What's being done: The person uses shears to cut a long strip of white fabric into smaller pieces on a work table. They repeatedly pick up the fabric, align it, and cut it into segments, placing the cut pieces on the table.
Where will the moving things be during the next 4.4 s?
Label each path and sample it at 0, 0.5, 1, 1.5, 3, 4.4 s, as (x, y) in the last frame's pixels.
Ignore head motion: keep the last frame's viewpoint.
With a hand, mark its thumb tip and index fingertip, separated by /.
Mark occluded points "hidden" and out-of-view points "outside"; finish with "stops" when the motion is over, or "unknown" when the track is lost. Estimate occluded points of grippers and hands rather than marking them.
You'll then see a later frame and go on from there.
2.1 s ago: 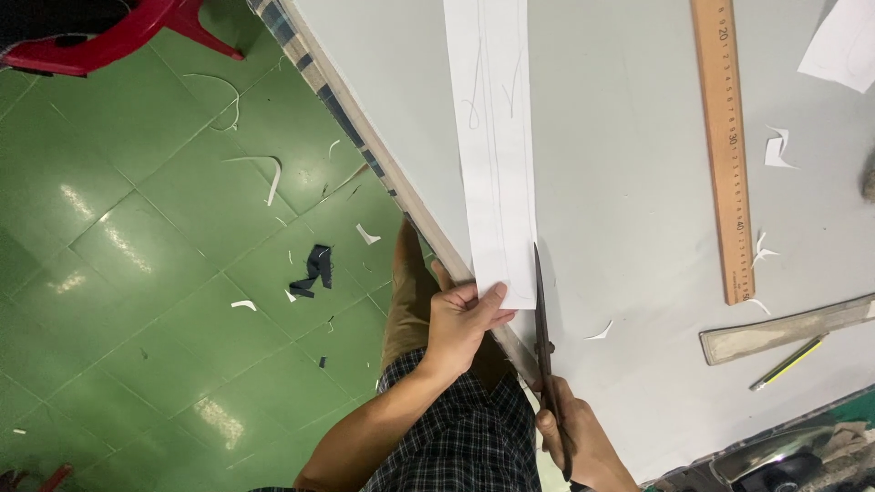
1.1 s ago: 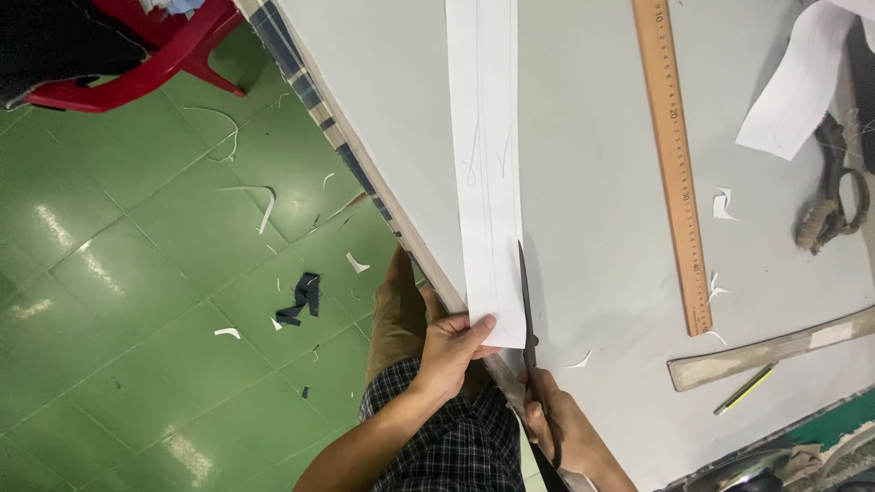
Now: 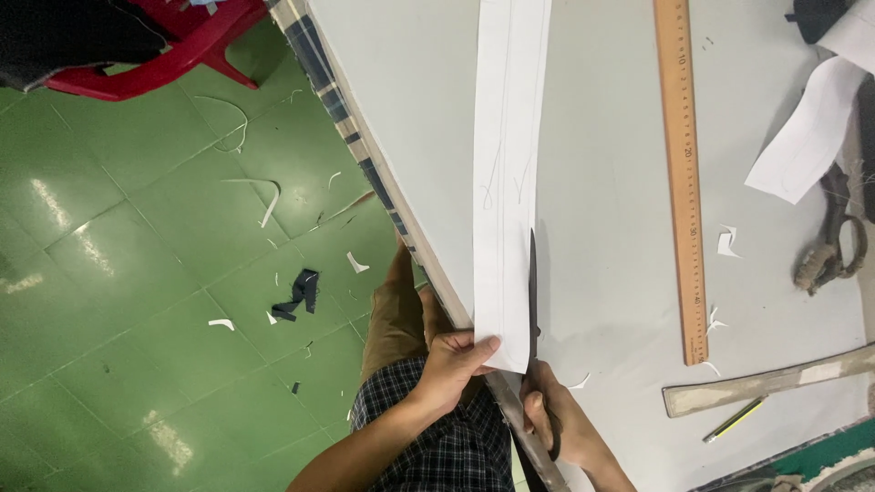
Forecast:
large black tailor's shears: (532, 348) (529, 334) (530, 333) (527, 332) (530, 254) (529, 207)
long white fabric strip: (507, 175) (506, 163) (506, 158) (506, 153) (504, 173) (506, 146)
left hand: (496, 343)/(502, 337) (509, 241)/(510, 191) (508, 229)/(513, 177) (507, 228)/(513, 176) (513, 158)/(515, 97) (516, 78)/(528, 9)
right hand: (531, 395)/(515, 386) (521, 385)/(518, 391) (517, 379)/(518, 396) (511, 376)/(500, 375) (518, 300)/(506, 308) (521, 244)/(503, 268)

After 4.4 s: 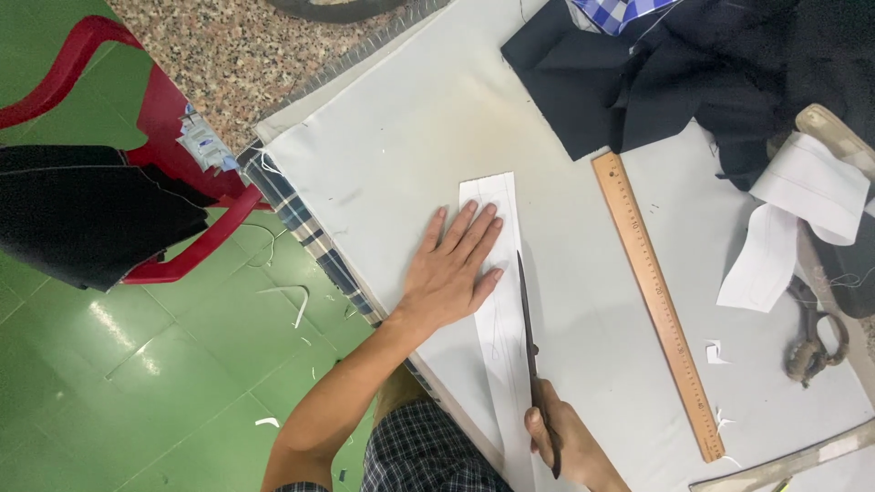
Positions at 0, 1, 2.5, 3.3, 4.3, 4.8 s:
large black tailor's shears: (532, 358) (528, 340) (525, 317) (526, 293) (643, 358) (677, 469)
long white fabric strip: (503, 328) (498, 320) (494, 312) (491, 310) (460, 245) (473, 261)
left hand: (502, 271)/(502, 217) (498, 268)/(499, 216) (495, 244)/(497, 191) (495, 244)/(496, 190) (537, 274)/(527, 212) outside
right hand: (529, 407)/(520, 410) (525, 385)/(518, 394) (517, 359)/(512, 373) (517, 336)/(517, 341) (600, 416)/(599, 394) outside

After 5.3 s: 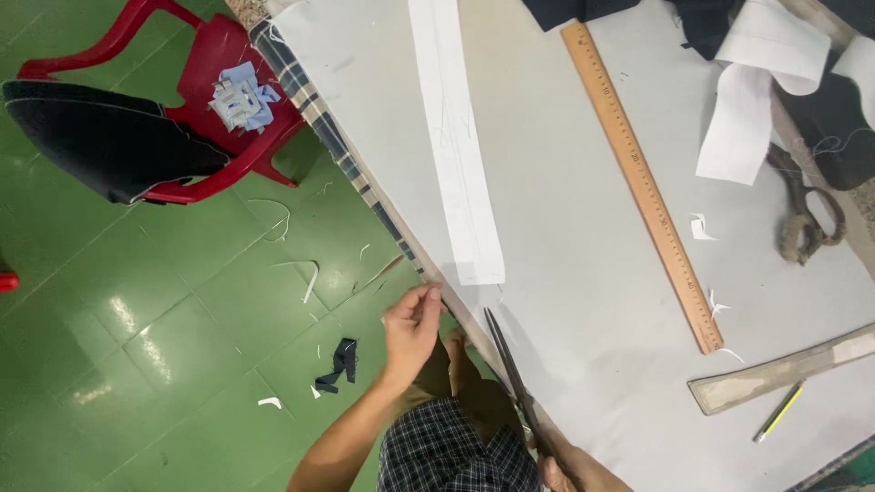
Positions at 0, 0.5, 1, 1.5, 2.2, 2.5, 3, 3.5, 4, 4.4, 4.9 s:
large black tailor's shears: (524, 396) (508, 383) (492, 360) (495, 358) (506, 360) (511, 364) (509, 364) (509, 369) (512, 369) (494, 329) (495, 327)
long white fabric strip: (455, 137) (463, 155) (464, 160) (467, 161) (467, 164) (467, 163) (465, 192) (465, 194) (464, 186) stops
left hand: (440, 298)/(448, 290) (467, 296)/(475, 308) (470, 295)/(475, 306) (471, 297)/(477, 305) (473, 297)/(478, 313) (473, 298)/(479, 311) (453, 284)/(445, 276) (468, 262)/(457, 221) stops
right hand: (550, 455)/(536, 433) (516, 429)/(495, 413) (486, 403)/(472, 387) (489, 402)/(480, 394) (502, 404)/(499, 403) (510, 403)/(500, 404) (505, 406)/(497, 406) (507, 412)/(498, 406) (509, 409)/(503, 412) (487, 366)/(481, 367) (486, 362)/(482, 371)

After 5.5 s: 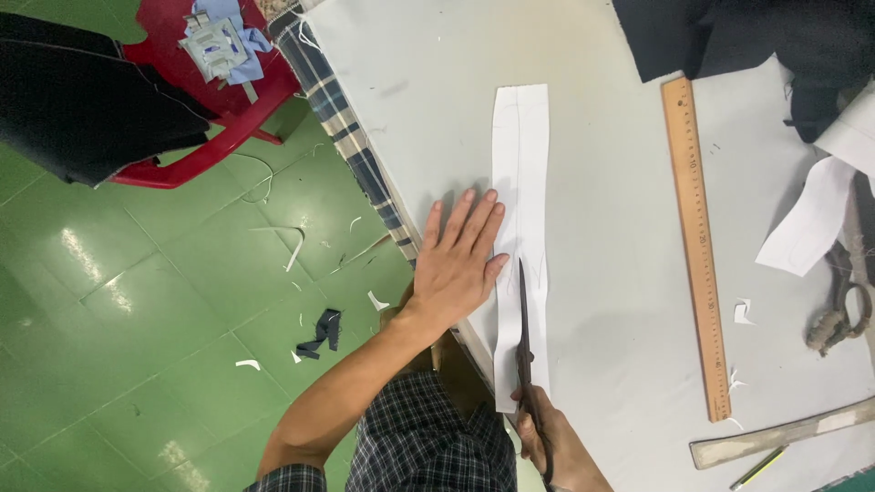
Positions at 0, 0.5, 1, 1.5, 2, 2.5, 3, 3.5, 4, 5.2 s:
large black tailor's shears: (525, 364) (525, 356) (523, 318) (521, 291) (521, 280) (521, 279) (521, 235) (524, 232) (531, 233) (657, 311)
left hand: (505, 257)/(499, 208) (504, 248)/(504, 199) (503, 247)/(503, 199) (499, 242)/(500, 197) (501, 157)/(510, 104) (502, 154)/(511, 99) (500, 155)/(509, 100) (502, 152)/(508, 97) (502, 154)/(509, 98) (518, 176)/(508, 91)
right hand: (517, 413)/(507, 406) (518, 401)/(510, 404) (515, 365)/(504, 359) (515, 337)/(500, 329) (513, 321)/(497, 321) (512, 316)/(501, 329) (509, 275)/(502, 278) (515, 270)/(509, 279) (522, 268)/(518, 284) (629, 360)/(615, 346)

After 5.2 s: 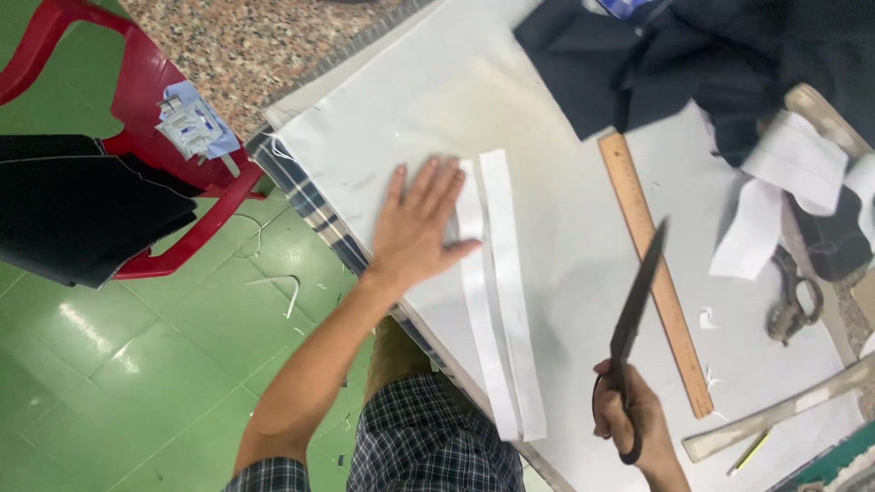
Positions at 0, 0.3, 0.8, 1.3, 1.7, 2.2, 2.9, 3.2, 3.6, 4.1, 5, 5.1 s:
large black tailor's shears: (625, 339) (604, 413) (623, 444) (748, 491) (730, 484) (583, 400) outside (559, 459) (545, 479) stops
long white fabric strip: (510, 292) (510, 292) (510, 292) (498, 297) (535, 336) (558, 311) (522, 252) (522, 252) (529, 296) (529, 305) stops
narrow curved white fabric strip: (477, 301) (460, 270) stops
left hand: (483, 241)/(463, 167) (478, 255)/(460, 210) (527, 401)/(552, 376) (569, 428)/(589, 398) (623, 434)/(590, 440) (604, 167)/(616, 178) (502, 383)/(501, 363) (518, 422)/(519, 400) (532, 421)/(538, 426) stops
right hand: (606, 389)/(594, 373) (593, 464)/(583, 447) (604, 489)/(599, 472) outside (630, 480)/(664, 483) (547, 453)/(562, 425) outside outside outside outside/(527, 487) outside outside

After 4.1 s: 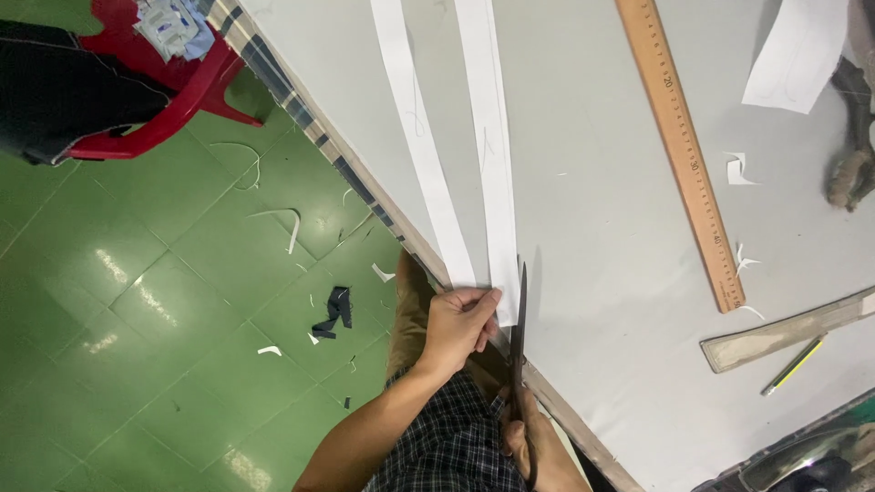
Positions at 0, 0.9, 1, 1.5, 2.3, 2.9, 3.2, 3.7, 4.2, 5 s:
large black tailor's shears: (518, 366) (523, 369) (523, 369) (535, 376) (524, 334) (525, 319) (519, 303) (520, 303) (521, 301) (509, 241)
long white fabric strip: (494, 144) (495, 151) (495, 151) (493, 145) (492, 141) (490, 138) (486, 127) (485, 121) (482, 113) (480, 111)
left hand: (498, 294)/(505, 305) (498, 294)/(505, 306) (498, 294)/(504, 305) (498, 293)/(504, 308) (497, 293)/(502, 312) (495, 297)/(496, 316) (472, 245)/(467, 242) (490, 179)/(489, 120) (489, 175)/(484, 116) (483, 169)/(481, 113)
right hand: (513, 419)/(496, 383) (514, 417)/(502, 410) (517, 418)/(507, 409) (537, 424)/(521, 391) (514, 385)/(507, 366) (517, 371)/(506, 351) (509, 354)/(502, 344) (511, 348)/(507, 353) (511, 346)/(507, 350) (487, 283)/(498, 308)

